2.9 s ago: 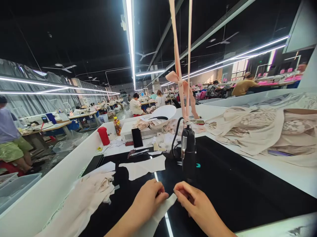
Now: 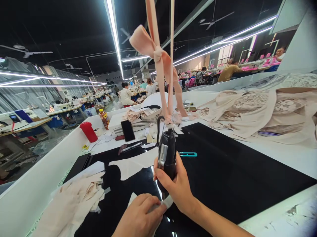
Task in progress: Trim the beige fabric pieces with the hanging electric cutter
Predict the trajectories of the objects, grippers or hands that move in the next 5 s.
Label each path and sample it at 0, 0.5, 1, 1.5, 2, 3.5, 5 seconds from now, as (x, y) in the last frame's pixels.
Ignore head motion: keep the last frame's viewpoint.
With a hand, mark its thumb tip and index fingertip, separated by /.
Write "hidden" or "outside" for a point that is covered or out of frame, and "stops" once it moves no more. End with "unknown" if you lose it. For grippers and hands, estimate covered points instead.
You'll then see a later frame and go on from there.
black electric cutter: (167, 159) (172, 158) (170, 157) (169, 157) (169, 159) (168, 153) (188, 137)
beige fabric piece: (149, 217) (148, 219) (151, 220) (150, 220) (149, 220) (147, 226) (137, 177)
left hand: (159, 211)/(167, 207) (159, 218)/(161, 212) (157, 211)/(163, 207) (161, 213)/(167, 209) (160, 214)/(169, 208) (149, 210)/(153, 207) (105, 169)/(105, 165)
right hand: (154, 168)/(160, 163) (158, 167)/(165, 164) (158, 168)/(164, 164) (158, 167)/(165, 164) (157, 170)/(164, 165) (156, 167)/(162, 158) (141, 170)/(141, 172)

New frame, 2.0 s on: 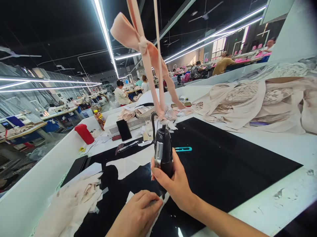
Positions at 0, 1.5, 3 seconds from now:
black electric cutter: (163, 156) (163, 150) (182, 133)
beige fabric piece: (147, 216) (146, 221) (135, 175)
left hand: (157, 209)/(166, 202) (147, 207)/(151, 203) (102, 170)/(102, 166)
right hand: (151, 167)/(158, 162) (149, 165)/(156, 155) (138, 168)/(138, 170)

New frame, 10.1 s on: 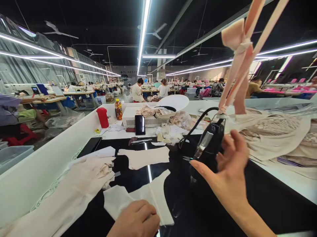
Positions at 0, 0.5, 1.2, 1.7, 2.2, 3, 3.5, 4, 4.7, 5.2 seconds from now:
black electric cutter: (208, 148) (197, 160) (205, 177) (203, 179) (206, 182) (205, 181) (208, 176) (203, 178) (201, 180) (214, 170)
left hand: (158, 216)/(158, 223) (171, 216)/(169, 225) (161, 219)/(168, 224) (163, 212)/(169, 218) (165, 212)/(169, 212) (168, 221)/(176, 223) (169, 222)/(175, 223) (169, 224)/(175, 224) (169, 226)/(176, 225) unknown
right hand: (194, 156)/(234, 130) (177, 164)/(187, 154) (181, 181)/(193, 174) (178, 183)/(192, 169) (181, 185)/(191, 170) (180, 182)/(192, 166) (186, 178)/(194, 162) (179, 180)/(191, 165) (177, 179)/(190, 164) (188, 171)/(199, 167)

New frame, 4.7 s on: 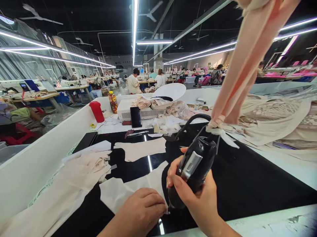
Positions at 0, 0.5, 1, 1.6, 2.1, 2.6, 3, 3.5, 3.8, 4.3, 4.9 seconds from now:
black electric cutter: (193, 170) (206, 160) (205, 148) (203, 149) (205, 149) (202, 150) (207, 153) (205, 157) (211, 159) (214, 163) (209, 157)
beige fabric piece: (135, 192) (136, 196) (137, 200) (133, 195) (130, 196) (131, 196) (131, 197) (134, 197) (135, 199) (134, 202) (136, 204)
right hand: (170, 170)/(183, 154) (181, 161)/(192, 156) (185, 150)/(196, 143) (183, 153)/(194, 150) (184, 152)/(195, 147) (182, 152)/(192, 146) (186, 153)/(196, 147) (185, 157)/(194, 149) (188, 160)/(200, 152) (191, 161)/(201, 154) (189, 157)/(201, 151)

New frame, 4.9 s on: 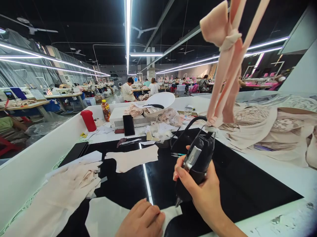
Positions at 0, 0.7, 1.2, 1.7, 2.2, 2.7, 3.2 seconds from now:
black electric cutter: (195, 164) (200, 163) (189, 167) (198, 167) (198, 168) (202, 166) (198, 166)
left hand: (160, 218)/(163, 216) (157, 214)/(166, 216) (157, 215)/(166, 217) (162, 220)/(168, 218) (172, 220)/(173, 217) (171, 219)/(173, 213) (170, 221)/(172, 214)
right hand: (177, 165)/(188, 158) (180, 164)/(190, 159) (170, 168)/(181, 157) (179, 167)/(189, 156) (177, 168)/(189, 158) (180, 167)/(193, 156) (177, 167)/(189, 160)

